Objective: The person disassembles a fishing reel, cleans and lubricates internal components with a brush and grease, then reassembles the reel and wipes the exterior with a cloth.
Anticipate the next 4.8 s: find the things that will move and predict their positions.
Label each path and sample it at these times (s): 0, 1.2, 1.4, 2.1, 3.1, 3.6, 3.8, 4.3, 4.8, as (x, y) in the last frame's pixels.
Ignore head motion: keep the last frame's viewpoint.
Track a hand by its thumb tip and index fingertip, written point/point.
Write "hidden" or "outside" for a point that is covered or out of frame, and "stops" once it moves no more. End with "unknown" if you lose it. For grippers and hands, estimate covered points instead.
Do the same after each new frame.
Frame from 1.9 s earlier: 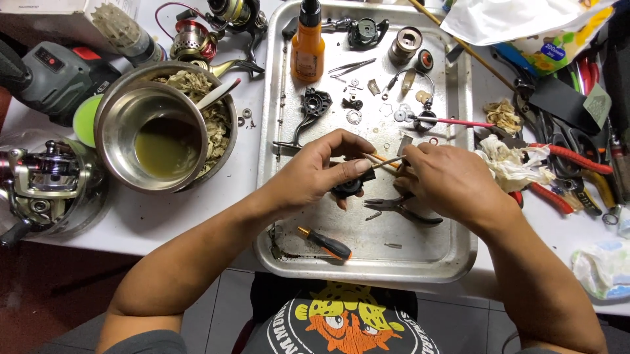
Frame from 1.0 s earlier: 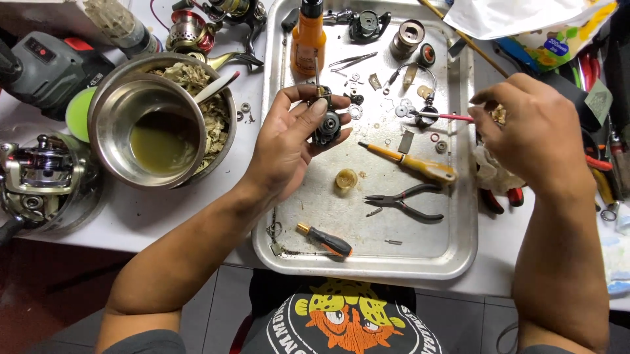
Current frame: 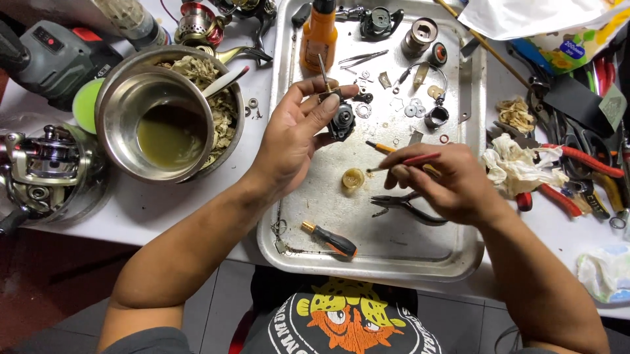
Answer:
black fishing reel body with shaft: (340, 118) (358, 137) (360, 139) (361, 140) (362, 143) (364, 146) stops
thin red-handled brush: (409, 161) (438, 157) (438, 156) (436, 169) (436, 168) (436, 169) (436, 168) (438, 167) (443, 167)
left hand: (335, 102)/(332, 85) (352, 119)/(355, 103) (356, 120)/(358, 105) (356, 122)/(360, 106) (358, 125)/(361, 109) (361, 130)/(364, 113) stops
right hand: (396, 170)/(381, 168) (426, 161)/(412, 152) (425, 161)/(409, 153) (418, 170)/(402, 164) (417, 173)/(403, 166) (417, 170)/(406, 165) stops

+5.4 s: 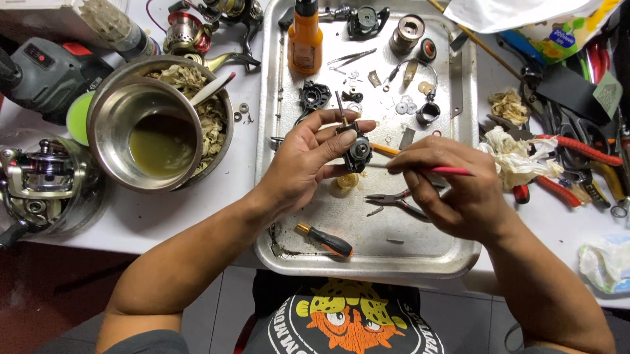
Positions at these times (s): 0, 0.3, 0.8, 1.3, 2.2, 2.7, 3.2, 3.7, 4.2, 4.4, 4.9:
black fishing reel body with shaft: (356, 150) (356, 149) (326, 112) (319, 105) (338, 133) (344, 165) (345, 202) (343, 203) (352, 186) (357, 176) (359, 175)
thin red-handled brush: (421, 168) (419, 168) (389, 143) (399, 161) (389, 195) stops
left hand: (352, 134)/(356, 118) (352, 133)/(355, 117) (315, 95)/(312, 73) (309, 90)/(301, 67) (333, 112)/(321, 101) (352, 140)/(344, 132) (367, 193)/(367, 170) (369, 197)/(374, 170) (370, 188)/(373, 169) (365, 178)/(381, 161) (361, 178)/(371, 153)
right hand: (407, 171)/(393, 166) (409, 171)/(395, 167) (416, 205)/(400, 140) (397, 176)/(394, 154) (378, 197)/(387, 188) (417, 149)/(427, 144) (375, 195)/(376, 184) (375, 196)/(371, 191) (384, 182)/(387, 194) (388, 172)/(391, 182) (391, 172)/(387, 177)

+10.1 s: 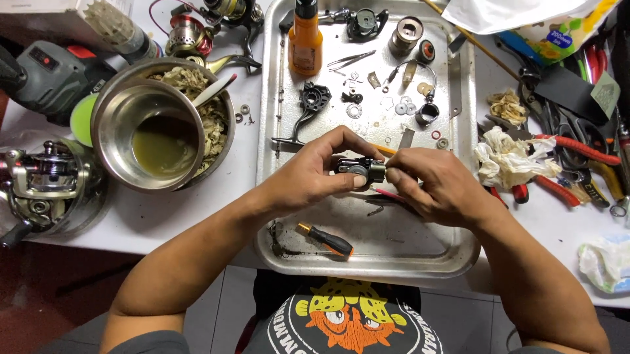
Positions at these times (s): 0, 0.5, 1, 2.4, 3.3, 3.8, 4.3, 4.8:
left hand: (364, 180)/(374, 150) (365, 181)/(374, 149) (366, 184)/(375, 151) (363, 181)/(376, 151) (364, 182)/(376, 140) (364, 181)/(378, 138) (365, 183)/(379, 142) (364, 183)/(382, 137)

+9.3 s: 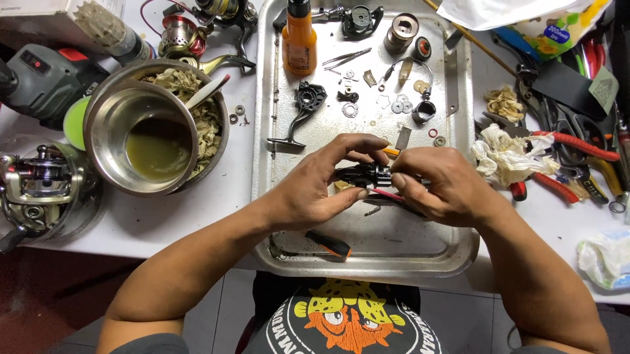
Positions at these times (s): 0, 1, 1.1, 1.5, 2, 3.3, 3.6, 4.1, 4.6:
black fishing reel body with shaft: (365, 175) (373, 165) (374, 167) (375, 173) (373, 172) (372, 176) stops
left hand: (366, 188)/(384, 139) (365, 175)/(365, 126) (363, 170)/(364, 130) (369, 172)/(369, 150) (367, 169)/(364, 150) (365, 172)/(363, 158) stops
right hand: (398, 175)/(394, 182) (390, 155)/(384, 161) (390, 158)/(385, 161) (387, 159)/(379, 152) (382, 160)/(376, 149) (380, 169)/(375, 155) stops

